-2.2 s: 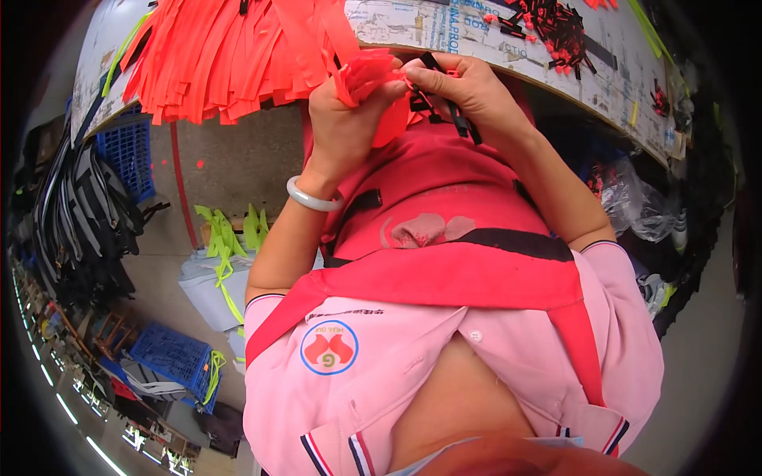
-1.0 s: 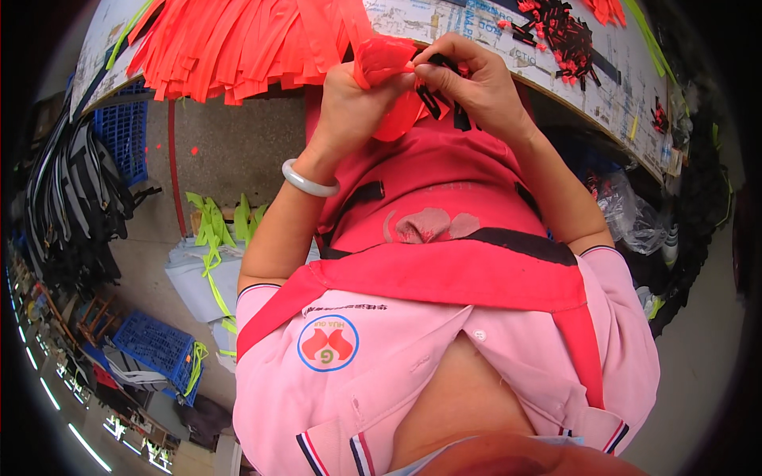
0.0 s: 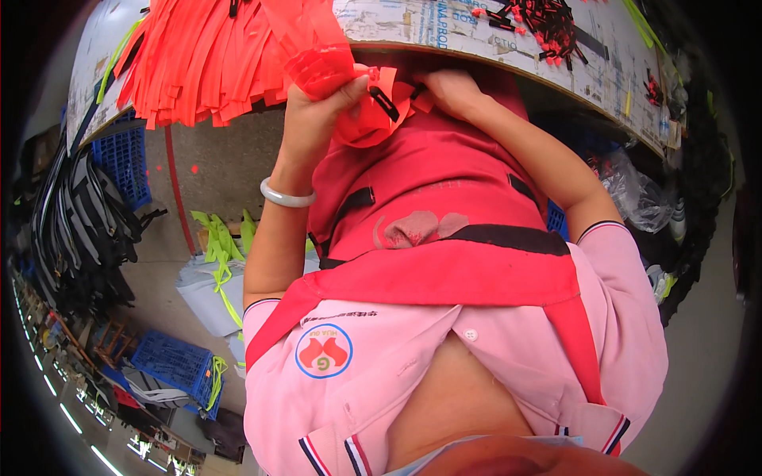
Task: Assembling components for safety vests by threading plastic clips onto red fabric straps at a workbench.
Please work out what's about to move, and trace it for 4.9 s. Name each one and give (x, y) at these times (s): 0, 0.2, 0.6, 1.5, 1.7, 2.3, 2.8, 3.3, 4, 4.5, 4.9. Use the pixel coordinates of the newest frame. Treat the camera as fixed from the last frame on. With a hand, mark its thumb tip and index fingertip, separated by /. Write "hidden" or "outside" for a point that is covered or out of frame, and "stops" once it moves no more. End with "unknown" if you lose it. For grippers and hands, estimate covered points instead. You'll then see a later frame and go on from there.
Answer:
bundle of red fabric straps: (336, 86) (336, 87) (335, 85) (334, 90) (335, 87) (330, 75) (332, 76) (328, 76) (337, 74) (354, 76) (360, 75)
handful of black and red clips: hidden hidden (462, 114) (450, 130) (465, 120) (450, 88) (439, 96) (437, 97) (424, 87) (428, 71) (432, 71)
black clip with red slider: (383, 104) (381, 105) (381, 106) (381, 108) (385, 108) (378, 95) (382, 97) (380, 93) (387, 84) (399, 95) (400, 95)
black clip with red slider: hidden hidden hidden (423, 97) (444, 82) (443, 35) (412, 53) (406, 49) (408, 45) (399, 55) (402, 58)
left hand: (363, 82)/(366, 72) (361, 83)/(362, 74) (360, 84)/(362, 73) (362, 86)/(363, 77) (365, 86)/(365, 74) (360, 71)/(364, 62) (364, 71)/(367, 65) (361, 68)/(365, 63) (369, 71)/(369, 68) (373, 83)/(379, 67) (379, 80)/(383, 70)
right hand: (424, 87)/(416, 77) (428, 87)/(428, 79) (448, 81)/(453, 96) (414, 112)/(410, 116) (422, 86)/(417, 98) (414, 42)/(403, 49) (391, 71)/(392, 76) (388, 71)/(390, 75) (383, 58)/(382, 59) (385, 80)/(387, 62) (387, 81)/(394, 65)

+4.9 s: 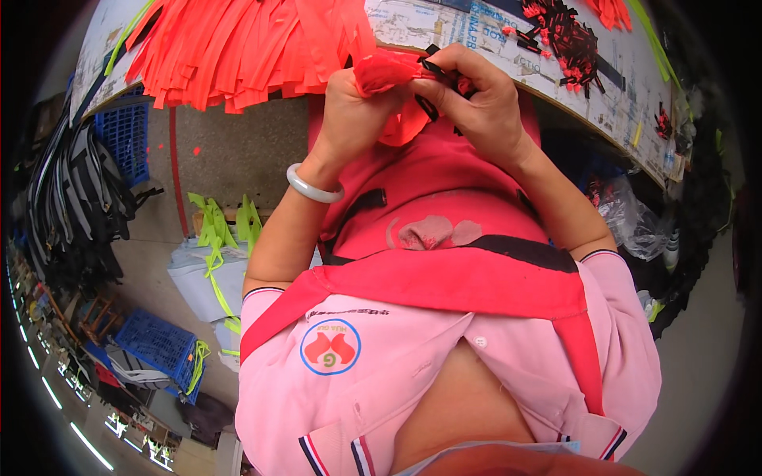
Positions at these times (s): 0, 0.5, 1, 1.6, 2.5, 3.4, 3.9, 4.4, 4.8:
bundle of red fabric straps: (388, 81) (385, 84) (392, 86) (377, 81) (380, 93) (351, 80) (397, 85) (331, 82) (355, 71)
handful of black and red clips: (463, 88) (465, 95) (466, 96) (474, 88) (431, 108) (405, 11) (412, 11) (712, 157) (458, 54)
black clip with red slider: (435, 70) (428, 83) (429, 85) (443, 75) hidden hidden hidden hidden hidden
single red fabric strap: hidden hidden hidden hidden hidden (354, 5) (368, 30) hidden hidden
left hand: (407, 88)/(412, 79) (405, 92)/(410, 81) (409, 94)/(416, 79) (416, 89)/(418, 78) (408, 100)/(410, 92) (384, 72)/(390, 69) (429, 107)/(428, 98) (366, 68)/(376, 67) (383, 61)/(404, 66)
right hand: (417, 92)/(426, 76) (421, 96)/(425, 80) (425, 96)/(428, 83) (431, 92)/(435, 84) (403, 111)/(405, 99) outside (367, 13)/(363, 17) (718, 138)/(705, 120) (412, 66)/(407, 54)

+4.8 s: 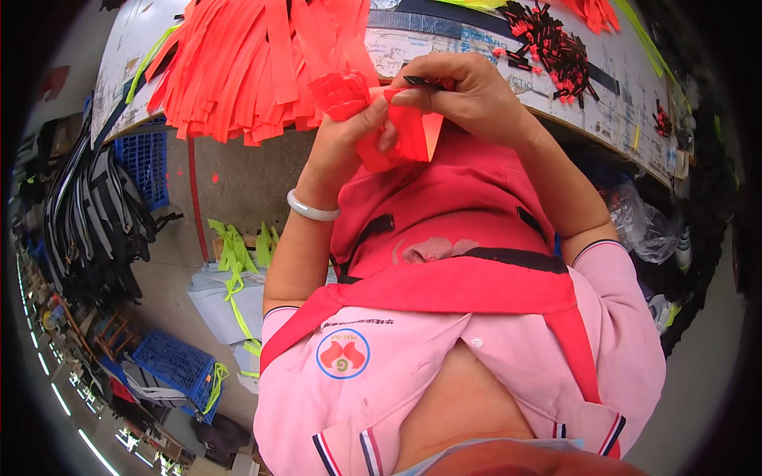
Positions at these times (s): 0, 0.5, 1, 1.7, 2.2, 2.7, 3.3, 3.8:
bundle of red fabric straps: (357, 107) (382, 99) (379, 104) (391, 108) (361, 109) (367, 117) (383, 110) (403, 119)
handful of black and red clips: (445, 84) (455, 87) (460, 99) (458, 157) (483, 153) (472, 150) stops
black clip with red slider: (417, 81) (433, 81) (446, 87) (430, 109) (415, 112) (410, 111) (444, 142) (451, 142)
left hand: (380, 97)/(400, 99) (415, 103)/(414, 91) (417, 106)/(413, 98) (416, 109)/(414, 107) (395, 105)/(397, 94) (400, 118)/(400, 105) (420, 118)/(421, 105) (426, 123)/(427, 109)
right hand: (405, 100)/(401, 89) (417, 88)/(418, 85) (429, 97)/(427, 98) (415, 119)/(419, 126) (430, 128)/(426, 141) (436, 104)/(418, 112) (438, 111)/(428, 108) (437, 106)/(431, 106)

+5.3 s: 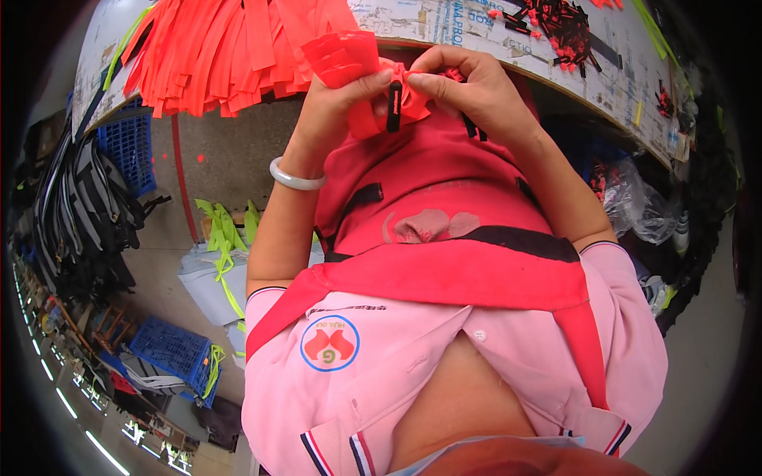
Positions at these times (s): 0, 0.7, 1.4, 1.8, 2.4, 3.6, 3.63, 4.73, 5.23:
bundle of red fabric straps: (352, 71) (353, 77) (359, 76) (366, 83) (373, 83) (381, 82) (379, 81) (359, 78) (420, 82)
handful of black and red clips: (470, 121) (474, 123) (456, 118) (442, 80) (444, 86) (446, 83) (445, 81) (443, 87) (483, 101)
black clip with red slider: (394, 104) (397, 113) (431, 91) (401, 112) (397, 116) (406, 116) (406, 115) (395, 120) (448, 77)
left hand: (388, 74)/(390, 71) (390, 81)/(390, 80) (400, 87)/(397, 80) (395, 90)/(400, 76) (398, 89)/(406, 78) (402, 84)/(409, 78) (402, 84)/(409, 78) (397, 82)/(396, 78) (435, 59)/(442, 61)
right hand: (418, 81)/(414, 83) (416, 86)/(417, 90) (414, 72)/(408, 72) (406, 92)/(407, 78) (406, 94)/(409, 81) (410, 89)/(411, 80) (410, 89)/(411, 80) (408, 93)/(411, 91) (449, 51)/(450, 57)

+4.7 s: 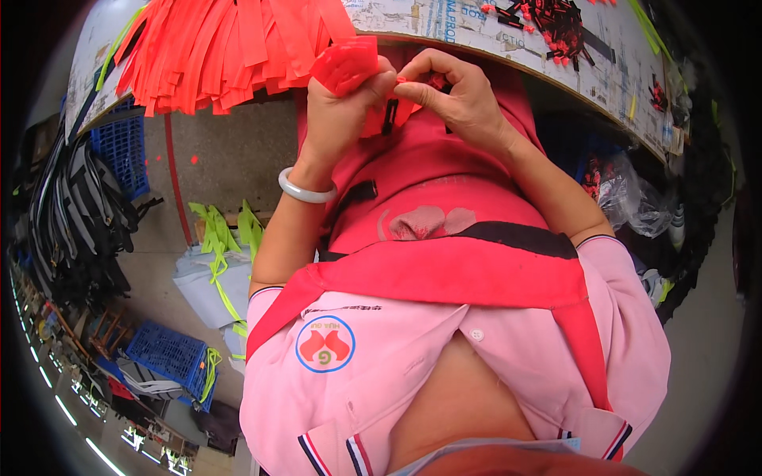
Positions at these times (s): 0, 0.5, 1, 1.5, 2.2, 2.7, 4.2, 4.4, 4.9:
bundle of red fabric straps: (352, 74) (414, 78) (426, 87) (412, 74) (389, 65) (382, 66) (374, 79) (377, 77) (369, 84)
handful of black and red clips: (437, 82) (478, 97) (481, 99) (483, 100) (454, 89) (449, 86) (408, 50) (404, 57) (437, 27)
black clip with red slider: (389, 115) (442, 74) (443, 69) (426, 72) (422, 111) (403, 108) hidden hidden hidden
left hand: (391, 77)/(390, 73) (429, 56)/(436, 58) (432, 56)/(447, 59) (425, 54)/(430, 54) (425, 65)/(423, 65) (417, 71)/(414, 66) (400, 86)/(400, 65) (401, 90)/(401, 71) (347, 41)/(381, 52)
right hand: (403, 88)/(405, 86) (443, 48)/(444, 53) (445, 45)/(444, 51) (438, 53)/(445, 62) (426, 89)/(428, 86) (421, 92)/(423, 88) (378, 66)/(375, 56) (380, 69)/(377, 57) (401, 30)/(391, 27)

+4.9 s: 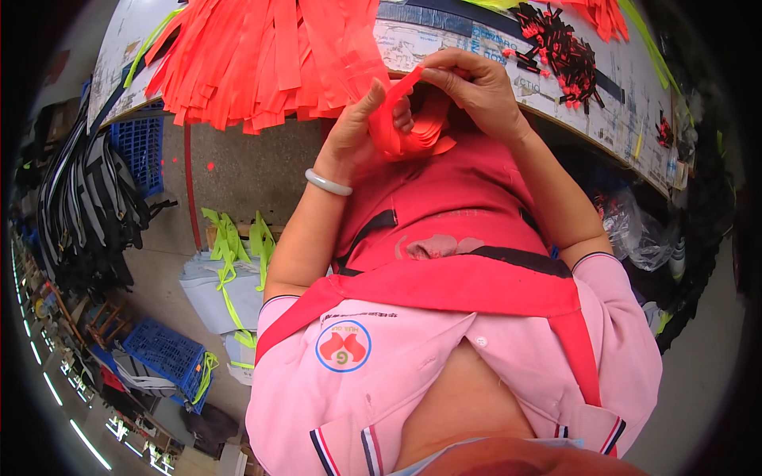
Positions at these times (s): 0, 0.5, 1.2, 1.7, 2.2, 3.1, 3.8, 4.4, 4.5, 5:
bundle of red fabric straps: (395, 121) (397, 95) (398, 111) (410, 115) (426, 121) (391, 108) (399, 108) (394, 107) (388, 105) (375, 101)
handful of black and red clips: (462, 74) (469, 79) (466, 159) (460, 165) (466, 116) (474, 128) (474, 137) (465, 146) (467, 148) (480, 154)
black clip with red slider: hidden hidden hidden hidden hidden (456, 100) (457, 98) (442, 99) (445, 89) (411, 131)
left hand: (378, 79)/(408, 92) (419, 97)/(414, 85) (413, 104)/(411, 99) (433, 112)/(428, 113) (444, 133)/(451, 127) (421, 113)/(424, 101) (424, 116)/(426, 110) (422, 115)/(424, 108) (420, 113)/(422, 105) (408, 106)/(411, 97)
right hand: (429, 74)/(420, 70) (437, 76)/(429, 77) (421, 107)/(423, 121) (418, 111)/(421, 131) (456, 53)/(448, 68) (438, 107)/(437, 101) (438, 109)/(431, 101) (430, 109)/(419, 102) (431, 106)/(419, 101) (438, 104)/(432, 111)

